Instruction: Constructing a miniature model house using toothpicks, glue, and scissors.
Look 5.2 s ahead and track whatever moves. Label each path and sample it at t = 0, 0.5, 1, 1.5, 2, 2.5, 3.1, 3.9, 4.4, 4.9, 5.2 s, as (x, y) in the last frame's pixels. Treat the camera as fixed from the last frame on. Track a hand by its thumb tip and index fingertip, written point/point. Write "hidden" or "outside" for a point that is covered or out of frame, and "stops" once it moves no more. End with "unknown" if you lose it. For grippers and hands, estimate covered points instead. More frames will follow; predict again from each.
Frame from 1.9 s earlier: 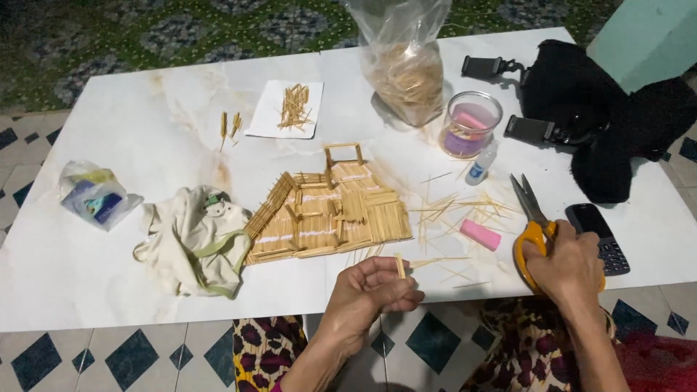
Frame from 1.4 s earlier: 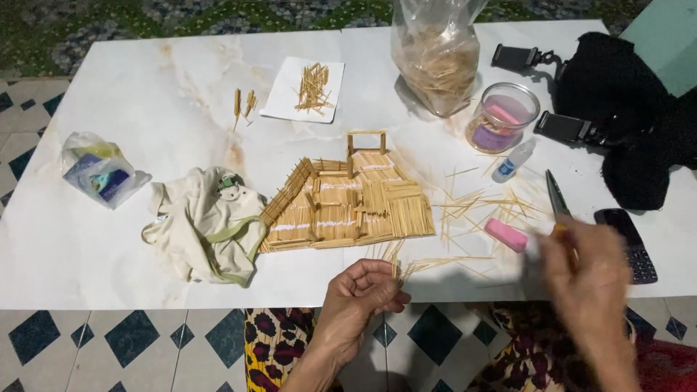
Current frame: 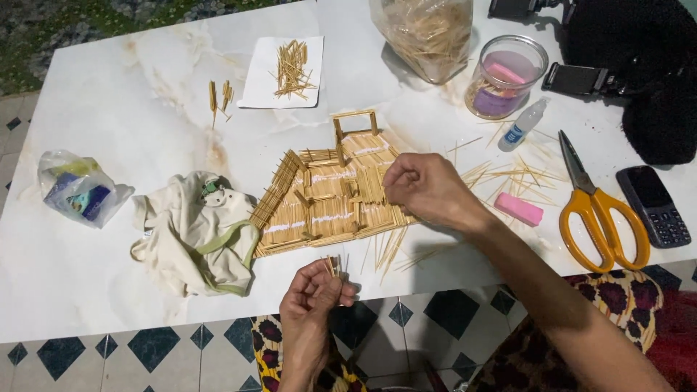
small bunch of cut toothpicks: (333, 267) (337, 266) (337, 265) (335, 266) (335, 267) (336, 267) (343, 284) (349, 281) (336, 277) stops
single toothpick: hidden hidden (358, 199) (358, 201) (374, 204) (397, 229) hidden hidden hidden hidden hidden
left hand: (337, 281)/(332, 266) (339, 281)/(334, 266) (339, 281)/(334, 266) (339, 283)/(334, 267) (340, 281)/(335, 266) (338, 283)/(336, 268) (349, 298)/(353, 276) (356, 293)/(363, 279) (341, 291)/(346, 274) stops
right hand: (391, 197)/(387, 194) (371, 203)/(367, 200) (371, 204)/(366, 199) (367, 206)/(364, 203) (385, 203)/(384, 202) (412, 228)/(408, 221) (410, 253)/(405, 256) (421, 259)/(425, 269) (387, 218)/(385, 226) (390, 212)/(389, 227) (419, 221)/(410, 224)

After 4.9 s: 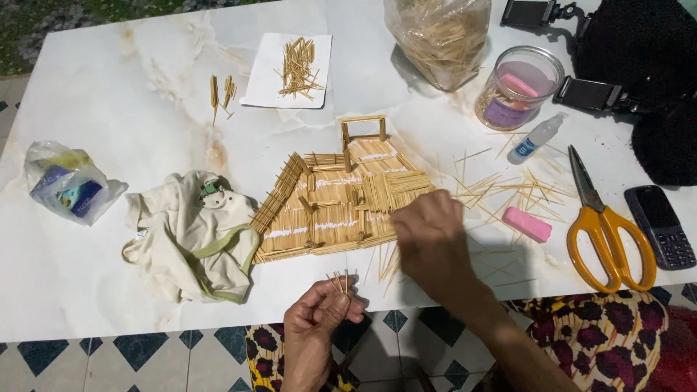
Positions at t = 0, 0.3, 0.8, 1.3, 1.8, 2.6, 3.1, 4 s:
small bunch of cut toothpicks: (341, 283) (342, 283) (340, 286) (340, 288) (341, 287) (375, 307) (375, 296) (346, 284)
left hand: (346, 298)/(351, 280) (346, 299)/(352, 280) (345, 300)/(352, 285) (344, 304)/(352, 287) (346, 303)/(351, 286) (378, 322)/(380, 309) (383, 310)/(382, 305) (355, 295)/(355, 286)
right hand: (401, 220)/(397, 235) (430, 231)/(421, 233) (403, 234)/(399, 240) (400, 229)/(396, 237) (411, 241)/(409, 253) (393, 307)/(383, 289) (407, 282)/(403, 277) (395, 211)/(394, 214)

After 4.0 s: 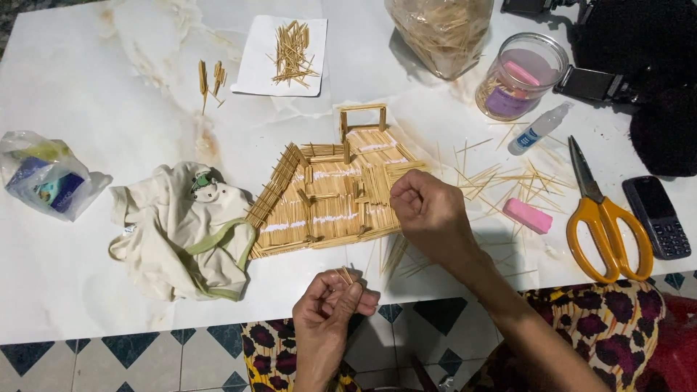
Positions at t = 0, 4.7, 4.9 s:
left hand: (357, 287)/(357, 278) (370, 362)/(372, 371) (402, 340)/(399, 347)
right hand: (397, 201)/(396, 204) (414, 245)/(411, 252) (409, 341)/(405, 335)

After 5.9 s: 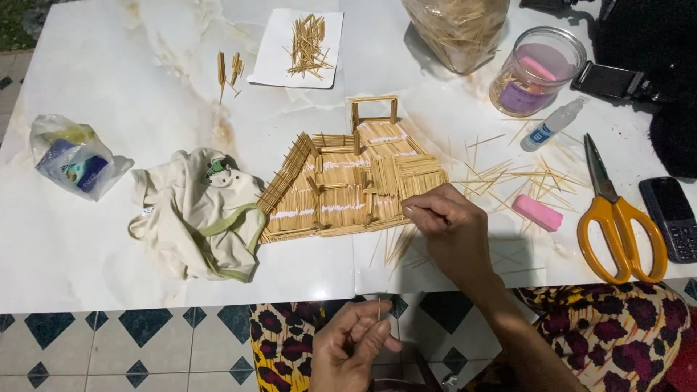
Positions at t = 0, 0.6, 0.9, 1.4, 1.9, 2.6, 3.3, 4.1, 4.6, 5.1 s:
small bunch of cut toothpicks: (379, 311) (381, 309) (381, 309) (378, 308) (380, 308) (384, 306) (380, 318) (373, 311) (358, 302) (365, 345)
left hand: (386, 328)/(389, 309) (390, 326)/(393, 305) (389, 325)/(391, 303) (387, 325)/(390, 304) (388, 324)/(390, 305) (389, 321)/(392, 311) (378, 328)/(382, 330) (370, 325)/(372, 322) (371, 320)/(376, 313) (363, 359)/(367, 362)
right hand: (410, 210)/(405, 205) (419, 211)/(414, 205) (421, 207)/(413, 204) (413, 210)/(406, 208) (421, 209)/(412, 208) (397, 316)/(392, 309) (402, 216)/(403, 221) (404, 210)/(406, 220) (391, 331)/(390, 325) (401, 209)/(394, 219)

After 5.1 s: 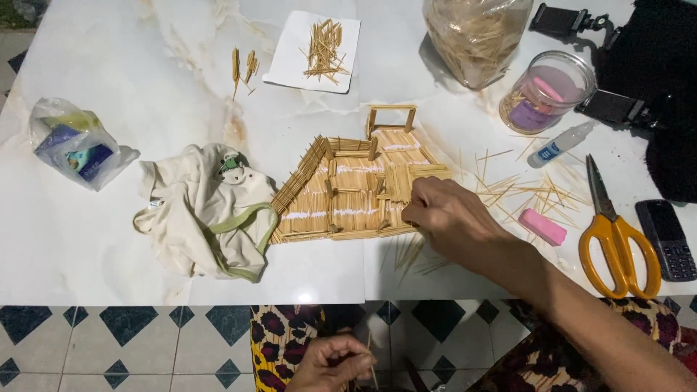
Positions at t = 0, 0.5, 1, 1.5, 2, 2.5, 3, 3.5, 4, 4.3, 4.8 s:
small bunch of cut toothpicks: (369, 346) (357, 345) (362, 345) (367, 346) (372, 346) (364, 338) (364, 336) (364, 335) (364, 342) (345, 312) (373, 303)
single toothpick: hidden hidden hidden hidden hidden hidden hidden hidden hidden (372, 328) (400, 320)
left hand: (367, 361)/(371, 363) (355, 358)/(360, 359) (370, 328)/(370, 332) (433, 303)/(432, 309) (372, 364)/(374, 364) (363, 357)/(366, 358) (364, 356)/(368, 359) (362, 356)/(365, 357) (363, 359)/(369, 359) (348, 327)/(357, 323) (379, 318)/(388, 312)
right hand: (418, 212)/(411, 222) (401, 210)/(412, 221) (419, 306)/(409, 296) (438, 317)/(438, 311) (447, 235)/(445, 241) (424, 215)/(421, 220) (422, 215)/(420, 217) (419, 215)/(418, 217) (445, 241)/(444, 243) (409, 363)/(395, 337) (428, 344)/(421, 323)

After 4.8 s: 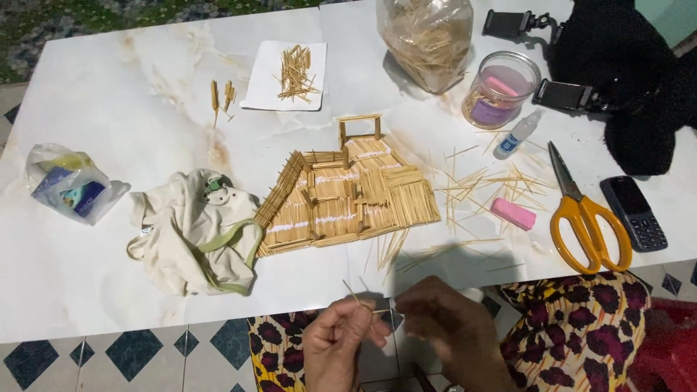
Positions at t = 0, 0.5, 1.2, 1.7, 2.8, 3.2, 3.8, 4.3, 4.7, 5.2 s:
small bunch of cut toothpicks: (357, 298) (362, 293) (332, 358) (332, 357) (332, 355) (354, 346) (392, 329) hidden hidden hidden
single toothpick: (382, 310) (378, 264) (372, 204) (373, 204) hidden hidden hidden hidden hidden hidden
left hand: (364, 312)/(373, 306) (372, 305)/(377, 297) (331, 370)/(338, 372) (332, 371)/(338, 372) (333, 368)/(340, 367) (380, 347)/(384, 345) (396, 340)/(397, 341) (326, 365)/(330, 364) stops
right hand: (411, 331)/(401, 311) (414, 275)/(410, 267) (385, 202)/(385, 204) (387, 202)/(384, 204) (400, 195)/(397, 196) (375, 332)/(374, 320) (407, 307)/(405, 304) (390, 208)/(392, 209) (383, 201)/(384, 205) (384, 200)/(384, 206)

